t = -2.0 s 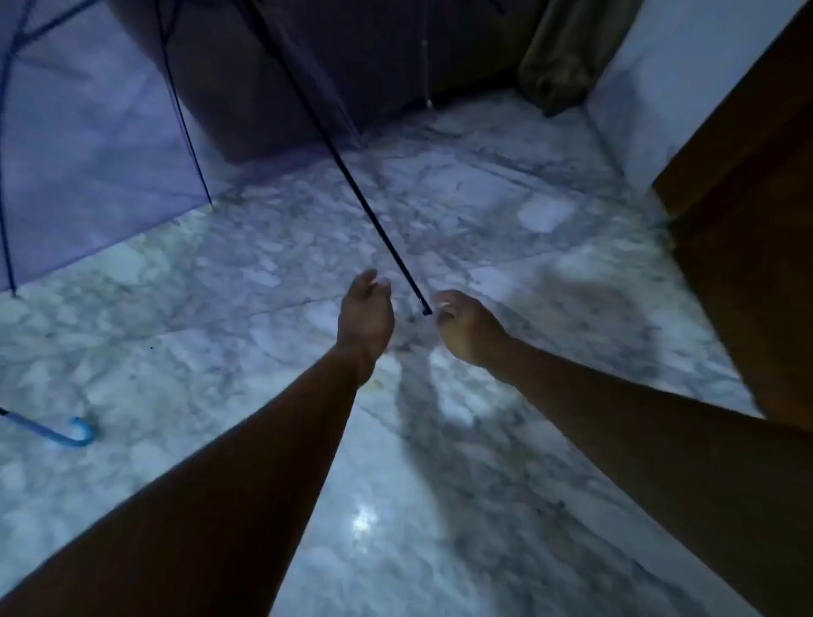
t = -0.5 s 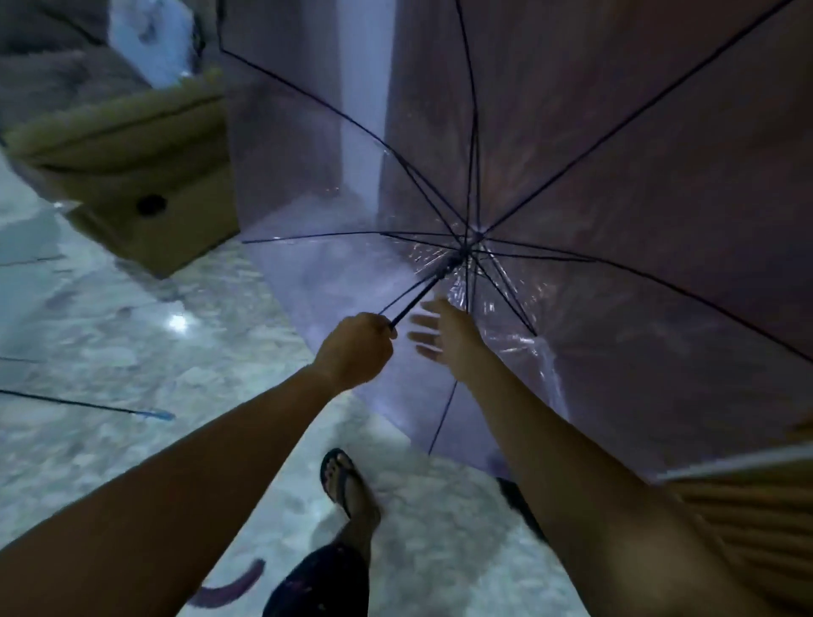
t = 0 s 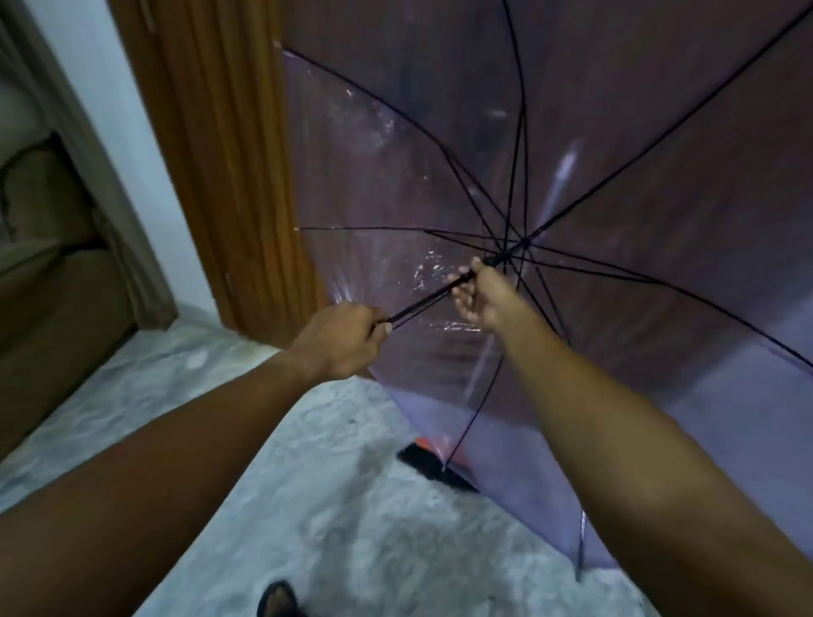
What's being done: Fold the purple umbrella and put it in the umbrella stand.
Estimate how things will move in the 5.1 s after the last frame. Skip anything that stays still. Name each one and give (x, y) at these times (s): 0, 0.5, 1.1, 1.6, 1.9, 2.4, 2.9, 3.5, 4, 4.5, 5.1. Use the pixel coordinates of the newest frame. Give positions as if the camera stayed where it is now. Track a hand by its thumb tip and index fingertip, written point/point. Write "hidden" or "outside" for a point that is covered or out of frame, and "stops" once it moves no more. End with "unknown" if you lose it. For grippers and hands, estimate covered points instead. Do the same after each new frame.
purple translucent umbrella: (485, 265) outside outside outside outside outside outside outside outside outside outside
left hand: (386, 322)/(371, 342) (531, 242)/(480, 267) (678, 194)/(623, 235) (769, 218)/(742, 275) (725, 241)/(679, 303) outside/(807, 269) outside outside outside outside outside
right hand: (473, 261)/(458, 272) outside outside outside outside outside outside outside outside outside outside

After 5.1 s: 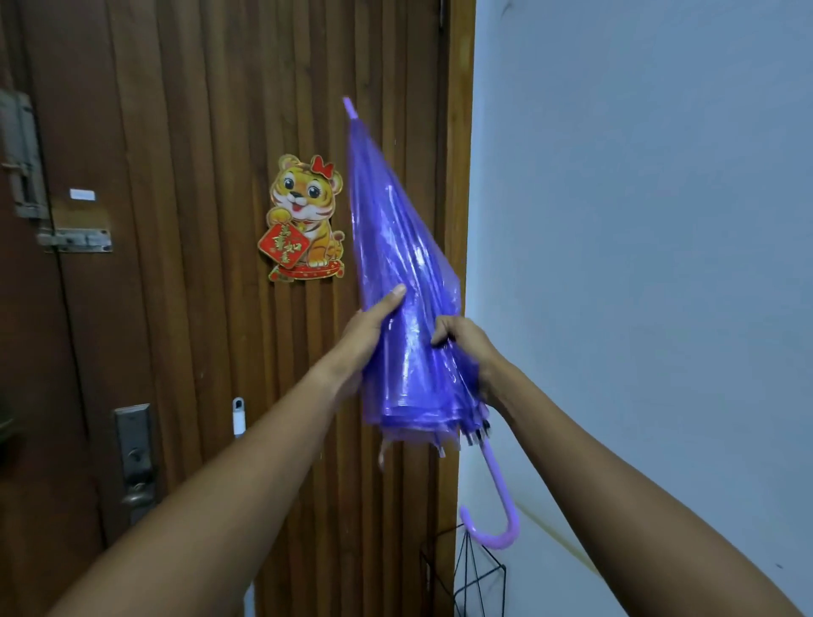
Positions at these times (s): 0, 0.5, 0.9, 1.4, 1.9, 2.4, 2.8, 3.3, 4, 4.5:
purple translucent umbrella: (409, 324) (402, 318) (428, 335) (360, 401) (361, 421) (328, 430) (360, 431) (404, 421) (409, 417) (396, 418)
left hand: (406, 290)/(412, 307) (428, 310)/(419, 323) (416, 370)/(408, 298) (405, 404)/(394, 392) (406, 402)/(395, 391) (366, 391)/(366, 388) (398, 397)/(401, 391) (429, 390)/(455, 392) (424, 404)/(423, 390) (416, 401)/(423, 388)
right hand: (431, 347)/(424, 341) (407, 362)/(411, 327) (465, 371)/(451, 363) (440, 284)/(442, 298) (415, 326)/(422, 325) (435, 367)/(445, 369) (440, 362)/(444, 369) (429, 342)/(427, 344) (404, 348)/(433, 320) (429, 347)/(432, 354)

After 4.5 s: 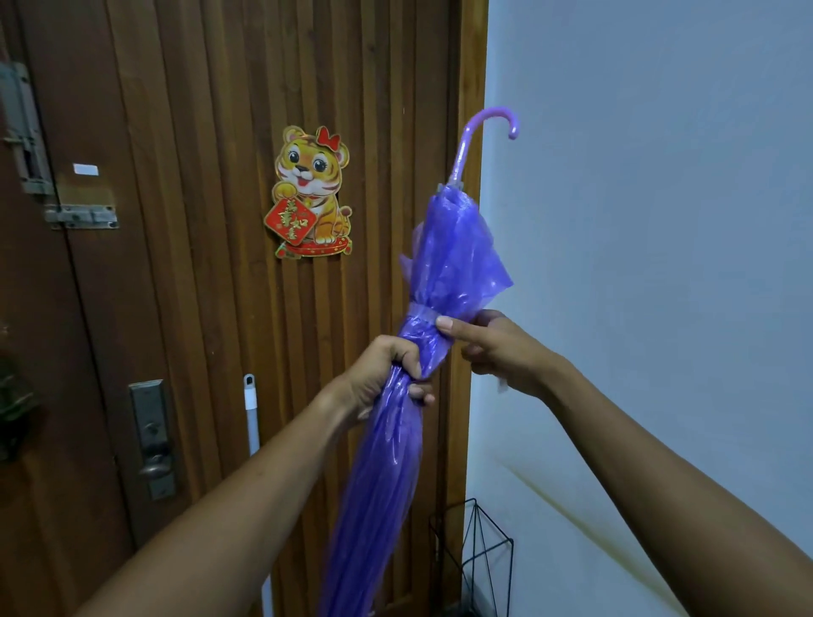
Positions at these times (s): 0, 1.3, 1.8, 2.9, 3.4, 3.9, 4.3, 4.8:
purple translucent umbrella: (400, 394) (399, 404) (377, 408) (399, 399) (406, 383) (405, 389) (399, 393) (381, 395)
left hand: (421, 378)/(429, 364) (429, 375)/(451, 381) (424, 380)/(417, 371) (430, 384)/(414, 347) (432, 343)/(417, 306) (411, 336)/(422, 313) (408, 334)/(424, 323) (391, 340)/(412, 337)
right hand: (435, 323)/(439, 330) (430, 315)/(423, 324) (418, 327)/(438, 338) (415, 332)/(421, 336) (434, 315)/(436, 318) (429, 313)/(422, 312) (422, 311)/(414, 320) (404, 317)/(403, 323)

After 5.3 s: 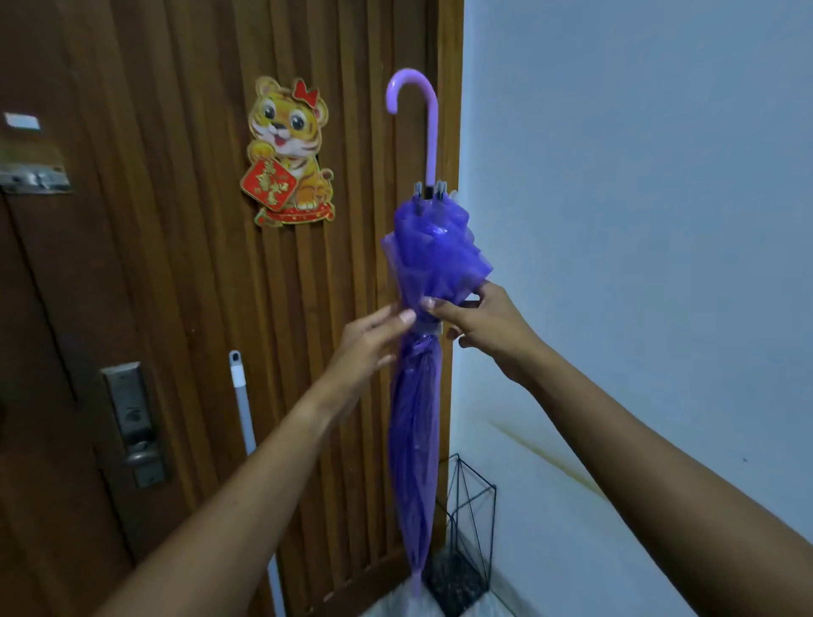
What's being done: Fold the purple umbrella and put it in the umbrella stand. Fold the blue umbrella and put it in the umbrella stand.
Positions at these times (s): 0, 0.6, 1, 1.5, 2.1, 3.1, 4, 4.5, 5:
purple translucent umbrella: (423, 341) (462, 357) (457, 438) (455, 509) (457, 501) hidden hidden hidden hidden
left hand: (418, 314)/(425, 300) (460, 327)/(460, 328) (456, 394)/(454, 404) (452, 460)/(451, 461) (437, 458)/(431, 464) unknown
right hand: (424, 303)/(435, 291) (463, 353)/(467, 333) (459, 405)/(462, 397) (453, 466)/(457, 468) (449, 452)/(467, 472) unknown

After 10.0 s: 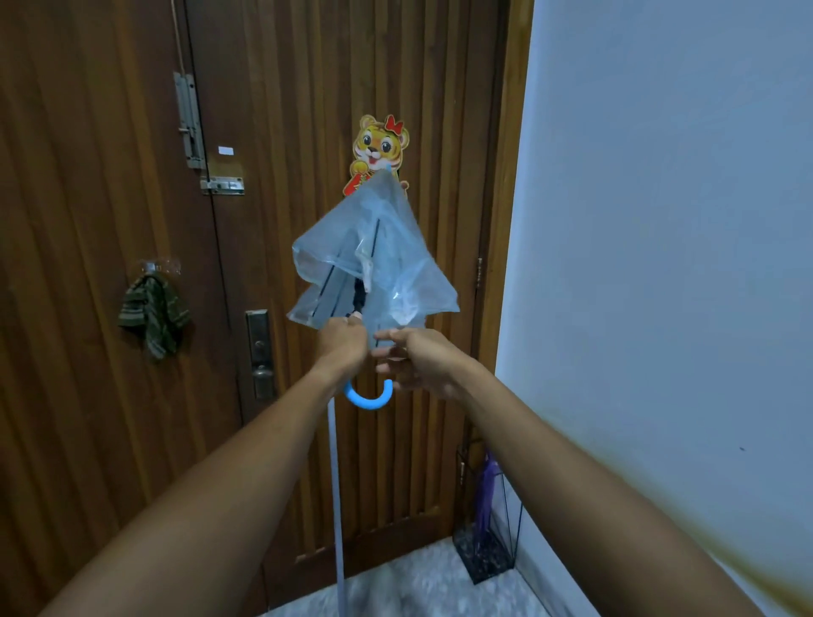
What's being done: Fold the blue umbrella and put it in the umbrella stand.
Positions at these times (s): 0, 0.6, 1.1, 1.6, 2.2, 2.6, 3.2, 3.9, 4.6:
pale blue translucent umbrella with blue handle: (371, 265) (398, 233) (418, 245) (340, 249) (356, 277) (295, 333) (319, 355) (300, 370) (306, 375)
left hand: (355, 311)/(365, 338) (386, 316)/(385, 358) (390, 315)/(372, 345) (377, 242)/(349, 251) (370, 299)/(346, 282) (352, 325)/(352, 293) (354, 327)/(331, 309) (335, 326)/(320, 315) (341, 328)/(313, 316)
right hand: (391, 336)/(373, 343) (383, 210)/(417, 235) (414, 272)/(417, 260) (352, 331)/(357, 283) (409, 315)/(396, 311) (394, 317)/(382, 298) (352, 274)/(371, 295) (363, 291)/(359, 301) (366, 310)/(377, 303)

